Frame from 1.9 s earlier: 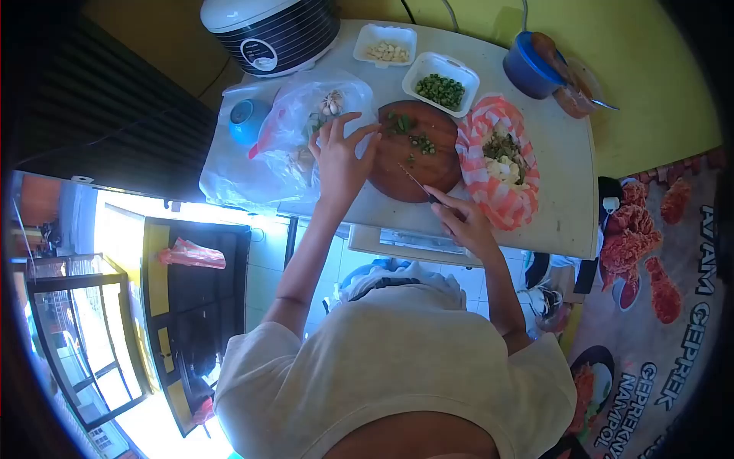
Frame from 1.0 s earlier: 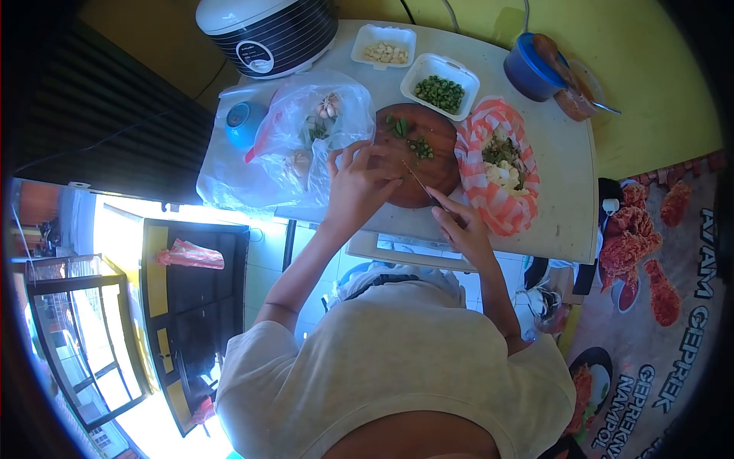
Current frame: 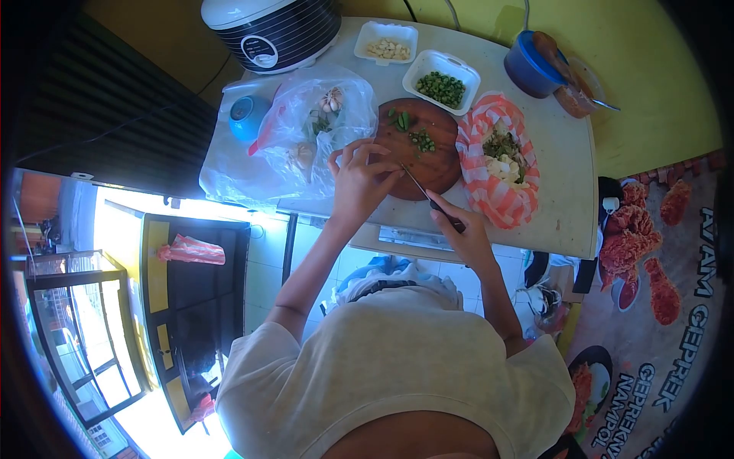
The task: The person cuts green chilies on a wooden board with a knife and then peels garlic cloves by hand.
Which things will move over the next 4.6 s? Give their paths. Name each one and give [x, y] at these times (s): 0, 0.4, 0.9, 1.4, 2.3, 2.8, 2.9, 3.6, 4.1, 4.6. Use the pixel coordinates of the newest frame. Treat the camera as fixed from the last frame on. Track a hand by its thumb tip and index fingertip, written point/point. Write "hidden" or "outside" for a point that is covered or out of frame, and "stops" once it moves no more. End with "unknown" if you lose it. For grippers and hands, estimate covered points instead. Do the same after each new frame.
black-handled knife: [430, 200] [429, 195] [426, 193] [486, 167] [487, 173] [503, 175] [504, 175] [436, 181] [430, 192] [427, 181]
green chili: [401, 169] [402, 170] [396, 169] [420, 166] [416, 166] [417, 168] [417, 168] [404, 163] stops
left hand: [395, 177]/[393, 172] [396, 176]/[395, 171] [389, 174]/[387, 169] [412, 175]/[410, 167] [409, 173]/[407, 167] [410, 175]/[407, 169] [409, 174]/[406, 168] [397, 169]/[396, 164] stops
right hand: [433, 217]/[430, 190] [431, 209]/[426, 189] [428, 213]/[425, 188] [492, 177]/[488, 159] [496, 180]/[489, 163] [504, 186]/[507, 167] [503, 187]/[506, 168] [437, 195]/[435, 173] [433, 208]/[432, 186] [434, 191]/[430, 170]

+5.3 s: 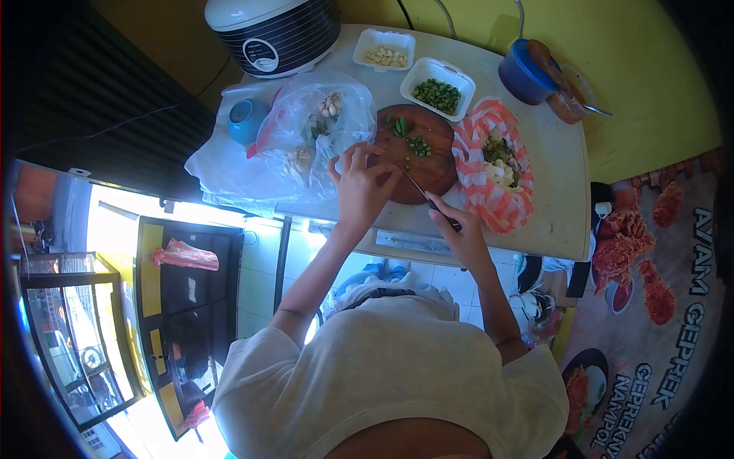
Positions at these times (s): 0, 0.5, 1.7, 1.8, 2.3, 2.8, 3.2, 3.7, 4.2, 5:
black-handled knife: [428, 199] [425, 180] [432, 188] [437, 182] [436, 172] [437, 197] [433, 203] [432, 197] [430, 195] [441, 204]
green chili: [398, 127] [398, 127] [399, 120] [403, 115] [405, 170] stops
left hand: [395, 176]/[393, 172] [396, 173]/[395, 169] [410, 120]/[404, 113] [406, 122]/[400, 114] [406, 175]/[407, 164] [405, 174]/[402, 168] [405, 176]/[403, 170] [401, 176]/[404, 170] [400, 176]/[402, 171] [406, 180]/[404, 170]
right hand: [431, 215]/[428, 193] [429, 196]/[425, 177] [437, 203]/[431, 183] [439, 194]/[433, 174] [439, 184]/[434, 165] [439, 214]/[435, 193] [435, 218]/[433, 196] [432, 209]/[429, 188] [431, 208]/[428, 188] [449, 212]/[443, 193]

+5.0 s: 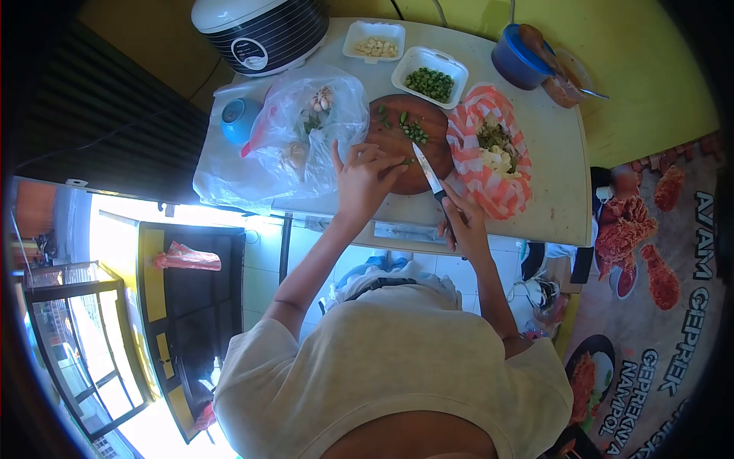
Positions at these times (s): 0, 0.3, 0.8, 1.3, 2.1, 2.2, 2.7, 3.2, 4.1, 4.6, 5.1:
black-handled knife: [438, 193] [433, 199] [456, 187] [496, 170] [429, 193] [429, 193] [429, 189] [427, 185] [419, 174] [422, 173] [426, 187]
green chili: [406, 162] [410, 159] [413, 159] [426, 158] [403, 161] [403, 161] [403, 163] [403, 163] stops
left hand: [401, 170]/[398, 160] [405, 166]/[402, 157] [410, 165]/[407, 156] [420, 165]/[418, 154] [398, 169]/[395, 165] [397, 169]/[394, 164] [393, 170]/[397, 168] [393, 168]/[395, 165] [392, 168]/[393, 165] stops
right hand: [446, 200]/[440, 182] [441, 206]/[434, 188] [466, 194]/[458, 176] [492, 181]/[500, 158] [433, 210]/[430, 185] [432, 210]/[429, 185] [434, 205]/[427, 182] [432, 200]/[426, 177] [423, 186]/[417, 165] [429, 186]/[422, 163] [431, 203]/[425, 178]

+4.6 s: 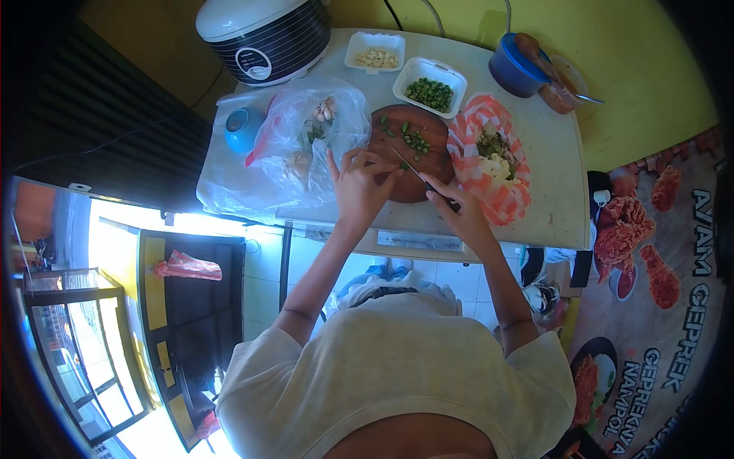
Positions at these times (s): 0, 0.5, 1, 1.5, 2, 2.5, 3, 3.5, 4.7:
black-handled knife: [424, 181] [428, 195] [422, 188] [421, 185] [423, 186] [424, 182] [423, 193] [418, 195] [433, 188]
left hand: [396, 173]/[391, 170] [395, 175]/[392, 170] [394, 174]/[393, 170] [394, 174]/[393, 168] [395, 173]/[393, 168] [392, 179]/[389, 174] [392, 176]/[389, 174] [391, 177]/[390, 173] [370, 133]/[374, 125]
right hand: [432, 194]/[425, 171] [434, 211]/[427, 187] [426, 200]/[419, 178] [427, 198]/[419, 178] [428, 200]/[421, 179] [428, 196]/[422, 174] [428, 209]/[421, 186] [423, 211]/[417, 187] [442, 194]/[431, 177]

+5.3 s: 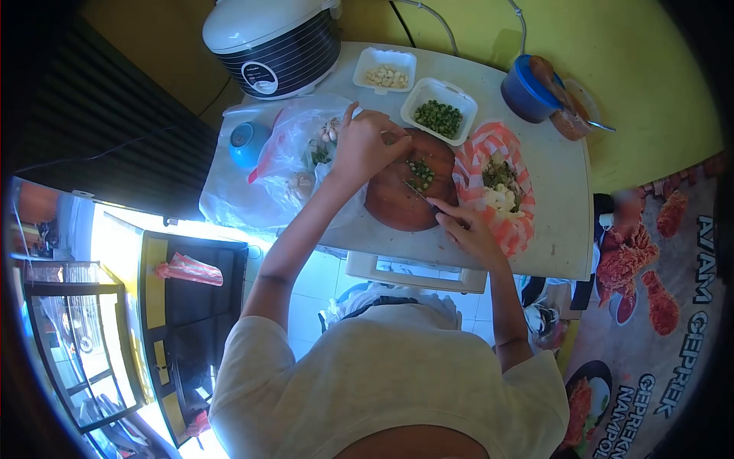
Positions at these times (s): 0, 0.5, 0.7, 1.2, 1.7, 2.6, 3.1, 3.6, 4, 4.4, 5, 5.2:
black-handled knife: [434, 207] [446, 198] [444, 222] [455, 181] [446, 163] [450, 208] [447, 236] [440, 233] [434, 225] [486, 214] [510, 213] [517, 222]
green chili: [409, 146] [406, 201] [405, 205] [406, 203] [404, 204] [414, 203] [419, 202] [418, 203] [405, 203] [427, 206] [439, 205] [439, 204]
left hand: [404, 142]/[398, 139] [398, 209]/[399, 205] [396, 211]/[398, 206] [397, 209]/[399, 204] [397, 208]/[398, 204] [409, 208]/[406, 206] [410, 209]/[409, 204] [410, 210]/[409, 206] [398, 209]/[397, 204] [418, 211]/[418, 206] [431, 207]/[429, 202] [431, 208]/[429, 201]
right hand: [439, 217]/[431, 199] [451, 210]/[443, 190] [450, 237]/[447, 213] [472, 187]/[458, 174] [462, 161]/[445, 161] [454, 220]/[450, 198] [448, 252]/[448, 228] [440, 249]/[442, 224] [441, 247]/[437, 223] [482, 225]/[485, 202] [513, 219]/[511, 205] [519, 226]/[519, 212]

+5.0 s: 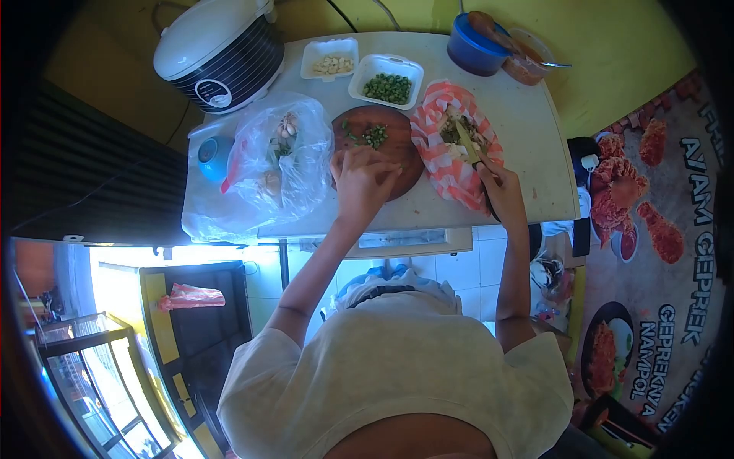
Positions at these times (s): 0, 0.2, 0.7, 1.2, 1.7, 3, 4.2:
black-handled knife: [476, 162] [486, 169] [452, 177] [405, 198] [401, 195] [398, 193] [399, 174]
green chili: [401, 169] [401, 168] [383, 171] [370, 173] [368, 173] [366, 173] hidden
left hand: [395, 172]/[392, 168] [395, 174]/[392, 167] [377, 179]/[374, 174] [364, 182]/[361, 178] [364, 180]/[362, 178] [361, 181]/[358, 179] [338, 136]/[342, 131]
right hand: [480, 165]/[476, 154] [488, 172]/[486, 159] [452, 188]/[451, 165] [409, 213]/[401, 191] [405, 208]/[398, 187] [399, 204]/[392, 184] [402, 184]/[393, 166]

